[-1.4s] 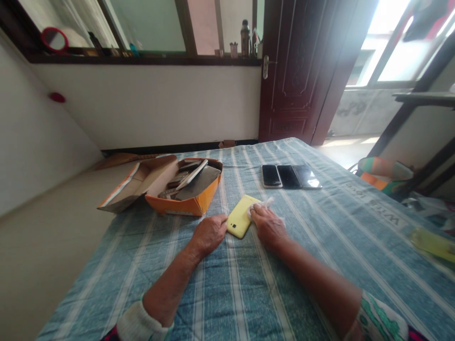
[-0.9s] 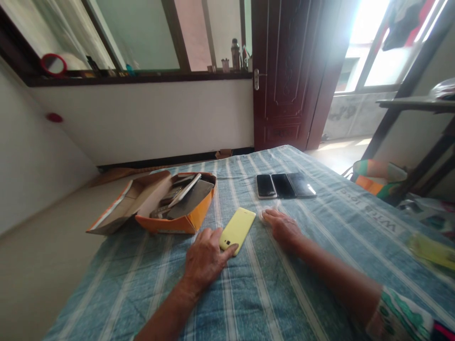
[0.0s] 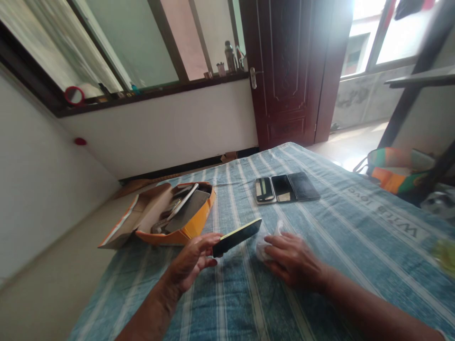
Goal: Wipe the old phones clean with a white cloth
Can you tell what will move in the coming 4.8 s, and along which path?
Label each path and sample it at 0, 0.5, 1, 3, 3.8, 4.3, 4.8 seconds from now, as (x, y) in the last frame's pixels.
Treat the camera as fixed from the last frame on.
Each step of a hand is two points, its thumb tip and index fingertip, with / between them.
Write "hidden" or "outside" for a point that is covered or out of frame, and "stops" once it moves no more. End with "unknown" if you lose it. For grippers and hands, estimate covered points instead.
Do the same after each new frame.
yellow-backed phone: (237, 238) (246, 239) (248, 237) hidden (280, 188) (283, 192) (283, 192)
white cloth: (264, 250) (274, 235) (274, 244) hidden (292, 222) (287, 239) (285, 236)
left hand: (220, 240)/(224, 238) (229, 233)/(233, 242) (235, 226)/(237, 241) (255, 235)/(257, 236) (248, 241)/(252, 240) (249, 247)/(253, 246) (252, 252)/(253, 251)
right hand: (267, 259)/(268, 259) (281, 233)/(272, 228) (273, 230)/(264, 218) unknown

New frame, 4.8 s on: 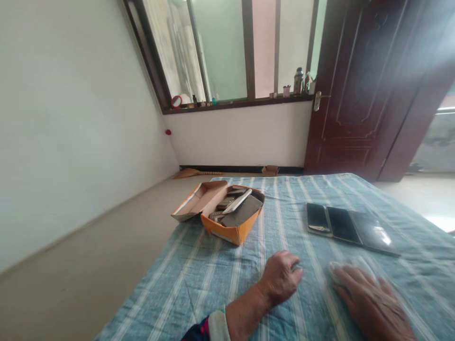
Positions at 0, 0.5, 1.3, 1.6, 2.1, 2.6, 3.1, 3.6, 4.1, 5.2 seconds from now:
white cloth: (343, 276) (348, 274) (347, 272) (348, 271) (347, 271) (350, 270) (356, 269) (359, 270) (358, 265) (363, 286)
white phone: (237, 201) (237, 201) (241, 198) (239, 193) (237, 194) (283, 238) (307, 268) (303, 269) (303, 268) (320, 268)
left hand: (300, 274)/(301, 274) (261, 232)/(265, 229) (231, 210)/(231, 211) (229, 199)/(228, 201) (224, 189)/(223, 196) (267, 230)/(264, 235) (287, 255)/(283, 262) (282, 256)/(279, 262) (281, 255)/(278, 264) (295, 265)/(295, 274)
right hand: (338, 285)/(331, 272) (347, 283)/(340, 274) (347, 283)/(339, 273) (347, 281)/(339, 273) (348, 281)/(340, 273) (349, 279)/(342, 272) (353, 280)/(348, 272) (366, 279)/(349, 272) (361, 271)/(347, 265) (358, 270)/(343, 261)

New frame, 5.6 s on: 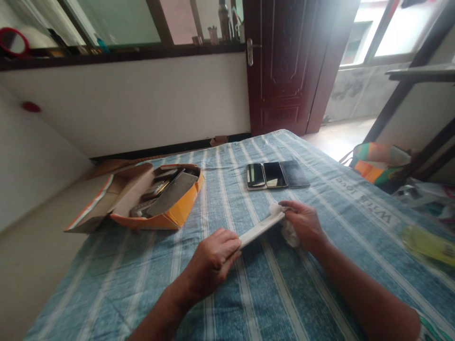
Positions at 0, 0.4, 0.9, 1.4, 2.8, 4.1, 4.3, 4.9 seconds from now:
white cloth: (288, 229) (292, 224) stops
white phone: (261, 228) (265, 235) (264, 237) (265, 237) (266, 237) (265, 236) (265, 237) (264, 227)
left hand: (237, 249)/(243, 254) (249, 266)/(249, 265) (250, 269)/(244, 250) (251, 270)/(247, 234) (254, 270)/(249, 235) (255, 272)/(254, 250) (255, 272)/(254, 250) (252, 256)/(253, 247)
right hand: (282, 210)/(278, 204) (282, 209)/(283, 201) (283, 208)/(285, 201) (285, 208)/(286, 201) (286, 207)/(287, 200) stops

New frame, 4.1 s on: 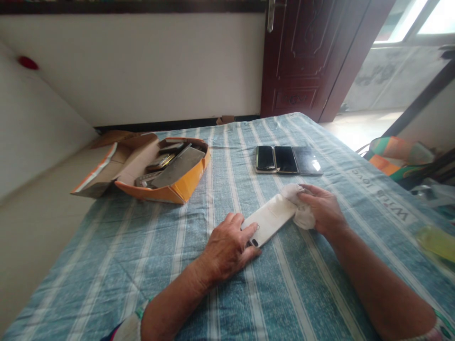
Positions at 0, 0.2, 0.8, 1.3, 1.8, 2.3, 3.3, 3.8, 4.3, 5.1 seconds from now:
white cloth: (301, 210) (302, 211) (303, 208) (295, 182) (261, 197) (283, 195) (264, 191) (250, 201) (262, 185) (278, 186)
white phone: (269, 219) (270, 219) (270, 210) (264, 204) (268, 194) (254, 200) (246, 210) (253, 203) (248, 212) (250, 207)
left hand: (256, 251)/(256, 230) (257, 251)/(257, 230) (256, 236)/(257, 228) (250, 222)/(256, 222) (247, 218)/(250, 225) (237, 206)/(234, 223) (244, 231)/(233, 200) (241, 229)/(231, 198) (243, 227)/(234, 200) (243, 228)/(236, 199)
right hand: (295, 192)/(297, 185) (296, 193)/(297, 185) (298, 190)/(299, 183) (295, 190)/(284, 184) (254, 222)/(238, 218) (288, 187)/(276, 182) (259, 210)/(245, 207) (242, 224)/(230, 222) (255, 207)/(243, 204) (277, 197)/(264, 185)

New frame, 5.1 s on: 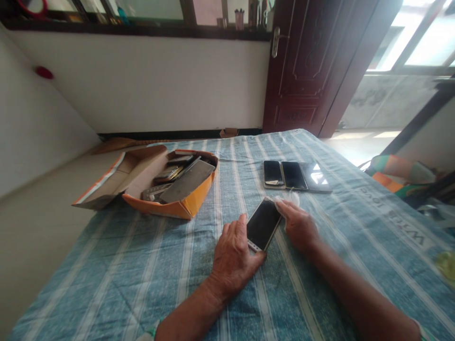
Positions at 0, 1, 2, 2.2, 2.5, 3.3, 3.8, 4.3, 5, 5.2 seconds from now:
white cloth: (290, 202) (270, 209) (256, 225) (254, 226) (271, 206) (273, 232) (286, 209) (290, 206) (285, 205) (297, 208)
left hand: (255, 247)/(248, 216) (256, 244)/(247, 215) (247, 239)/(237, 208) (250, 241)/(238, 208) (261, 251)/(241, 209) (256, 245)/(241, 211) (259, 249)/(244, 213) (259, 249)/(244, 214) (258, 248)/(246, 217) (264, 232)/(259, 217)
right hand: (289, 213)/(275, 201) (267, 234)/(252, 226) (253, 251)/(237, 254) (256, 251)/(242, 251) (272, 226)/(258, 220) (270, 253)/(262, 245) (287, 225)/(274, 215) (289, 224)/(276, 213) (284, 222)/(271, 214) (300, 214)/(289, 201)

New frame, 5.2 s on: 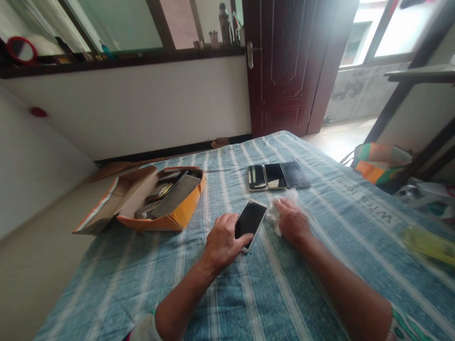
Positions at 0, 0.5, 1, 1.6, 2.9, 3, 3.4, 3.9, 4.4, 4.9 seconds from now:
white cloth: (280, 207) (281, 208) (280, 208) (277, 215) (274, 222) (263, 226) (276, 220) (260, 227) (274, 218) (274, 215)
white phone: (250, 223) (245, 231) (234, 250) (236, 262) (241, 241) (240, 239) stops
left hand: (249, 234)/(244, 220) (264, 213)/(258, 209) (226, 233)/(221, 229) (219, 274)/(232, 246) (235, 258)/(227, 243) (236, 256)/(227, 243) stops
right hand: (283, 212)/(273, 202) (284, 209)/(274, 202) (286, 212)/(276, 203) (272, 223)/(265, 211) (278, 234)/(263, 224) (268, 242)/(254, 234) (279, 230)/(265, 222) (269, 236)/(253, 229) (278, 226)/(262, 216) (276, 222)/(262, 213)

